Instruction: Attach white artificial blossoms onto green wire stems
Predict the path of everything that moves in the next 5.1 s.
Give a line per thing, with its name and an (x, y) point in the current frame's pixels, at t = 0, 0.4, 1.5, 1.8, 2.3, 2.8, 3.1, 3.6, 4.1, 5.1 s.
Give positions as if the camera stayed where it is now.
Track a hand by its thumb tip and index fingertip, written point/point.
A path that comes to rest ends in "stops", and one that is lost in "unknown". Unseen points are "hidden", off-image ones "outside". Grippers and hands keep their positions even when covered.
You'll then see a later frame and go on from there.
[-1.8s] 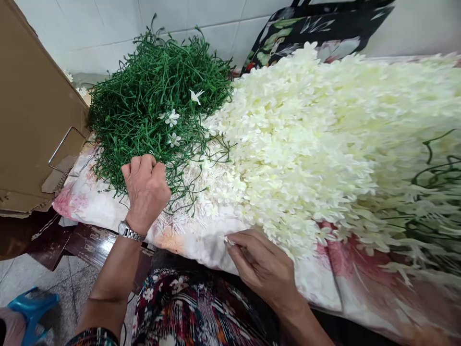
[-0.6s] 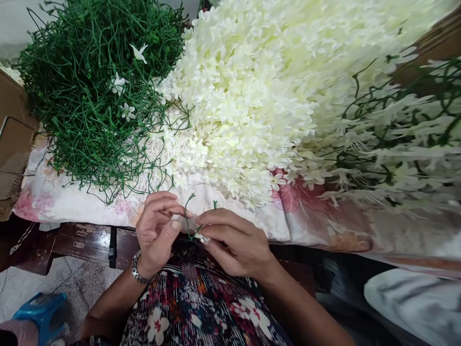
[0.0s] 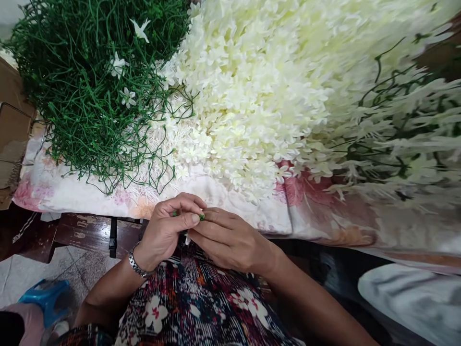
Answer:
white artificial blossom: (188, 239) (185, 250) (216, 217) (211, 217) (205, 212) (203, 208) stops
left hand: (200, 218)/(202, 219) (195, 215)/(196, 221) (194, 213)/(204, 211) (194, 217)/(207, 214) (194, 212)/(196, 222) (191, 212)/(193, 222) (189, 214)/(192, 224) (192, 209)/(199, 215) (193, 210)/(202, 214) (190, 211)/(192, 222)
right hand: (198, 239)/(187, 236) (195, 246)/(182, 244) (221, 220)/(216, 216) (218, 219)/(211, 216) (216, 214)/(212, 217) (214, 211)/(209, 215) (211, 210)/(206, 214) (213, 222)/(207, 202) (216, 216)/(206, 209) (210, 211)/(205, 211)

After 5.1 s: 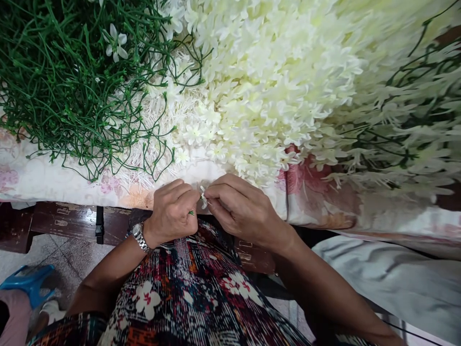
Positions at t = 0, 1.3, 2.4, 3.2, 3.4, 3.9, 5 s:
green wire stem: (192, 211) (208, 211) (192, 193) (198, 188) (192, 187) (192, 191) (182, 203)
white artificial blossom: (204, 196) hidden (196, 222) (216, 203) (213, 200) (214, 198) (209, 213)
white artificial blossom: hidden hidden hidden (214, 180) (216, 177) (220, 171) (216, 192)
left hand: (189, 201)/(190, 213) (213, 216)/(217, 213) (195, 192)/(203, 194) (196, 185)/(207, 184) (190, 182)/(202, 181) (193, 182)/(206, 173) (202, 196)/(210, 198)
right hand: (212, 200)/(207, 200) (224, 215)/(217, 213) (223, 165)/(220, 172) (226, 190)/(218, 187) (231, 188)/(225, 185) (234, 183)/(234, 179) (230, 196)/(232, 192)

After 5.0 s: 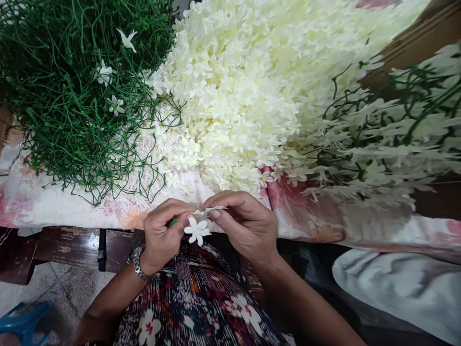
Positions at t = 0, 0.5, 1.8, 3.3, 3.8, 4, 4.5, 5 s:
green wire stem: (174, 222) (171, 222) (170, 231) (179, 222) (188, 215) (191, 212) (185, 216) (188, 219)
white artificial blossom: (197, 231) (194, 231) (192, 239) (199, 219) (198, 231) (198, 236) (197, 250) (207, 251)
white artificial blossom: (201, 211) (199, 207) (198, 212) (212, 212) (200, 230) (201, 222) (206, 213) (204, 216)
left hand: (191, 216)/(197, 217) (188, 214)/(195, 215) (187, 223)/(194, 219) (188, 220)/(189, 219) (194, 224)/(193, 186) (195, 221)/(199, 199) (185, 209)/(188, 213) (189, 214)/(193, 215)
right hand: (214, 215)/(213, 211) (204, 213)/(204, 210) (199, 220)/(200, 217) (212, 213)/(209, 211) (204, 230)/(196, 230) (206, 221)/(201, 221) (212, 214)/(208, 212) (209, 218)/(204, 214)

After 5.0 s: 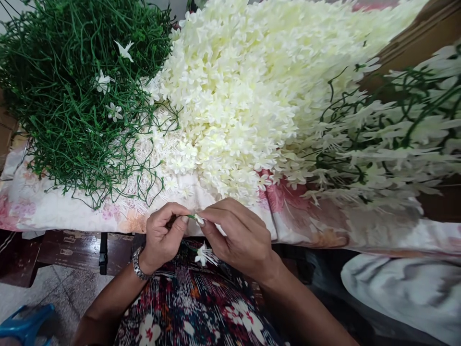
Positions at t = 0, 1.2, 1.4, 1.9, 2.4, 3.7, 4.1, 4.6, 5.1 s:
green wire stem: (184, 223) (182, 250) (180, 250) (182, 250) (185, 249) (182, 253) stops
white artificial blossom: (203, 255) (191, 262) (191, 263) (192, 261) (197, 260) (189, 263) stops
left hand: (185, 218)/(189, 219) (185, 218)/(191, 222) (185, 218)/(191, 220) (186, 219)/(191, 219) (189, 221)/(196, 222) (189, 222)/(194, 226) stops
right hand: (205, 222)/(199, 218) (200, 217)/(194, 219) (198, 221)/(192, 215) (208, 225)/(203, 214) (210, 222)/(202, 222) (203, 223)/(201, 225) (208, 223)/(199, 224) (209, 226)/(200, 228) (203, 221)/(197, 224)

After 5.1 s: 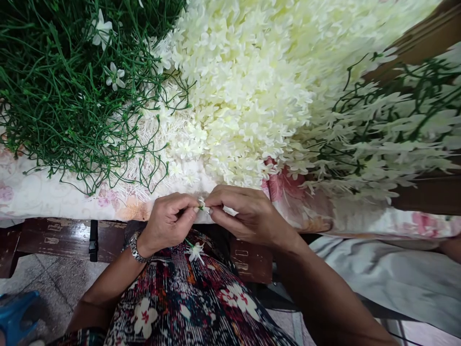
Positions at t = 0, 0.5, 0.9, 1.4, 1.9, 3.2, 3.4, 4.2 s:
green wire stem: (187, 241) (186, 242) (185, 238) (185, 242) (186, 238) (177, 246) (179, 246) (187, 233)
white artificial blossom: (196, 252) (193, 252) (197, 250) (197, 252) (197, 250) (187, 261) (190, 260) (197, 240)
right hand: (213, 209)/(206, 211) (208, 205)/(202, 206) (213, 206)/(204, 202) (214, 209)/(208, 210) (206, 203)/(202, 208) (212, 214)/(203, 214) (211, 212)/(203, 215) (216, 212)/(208, 213)

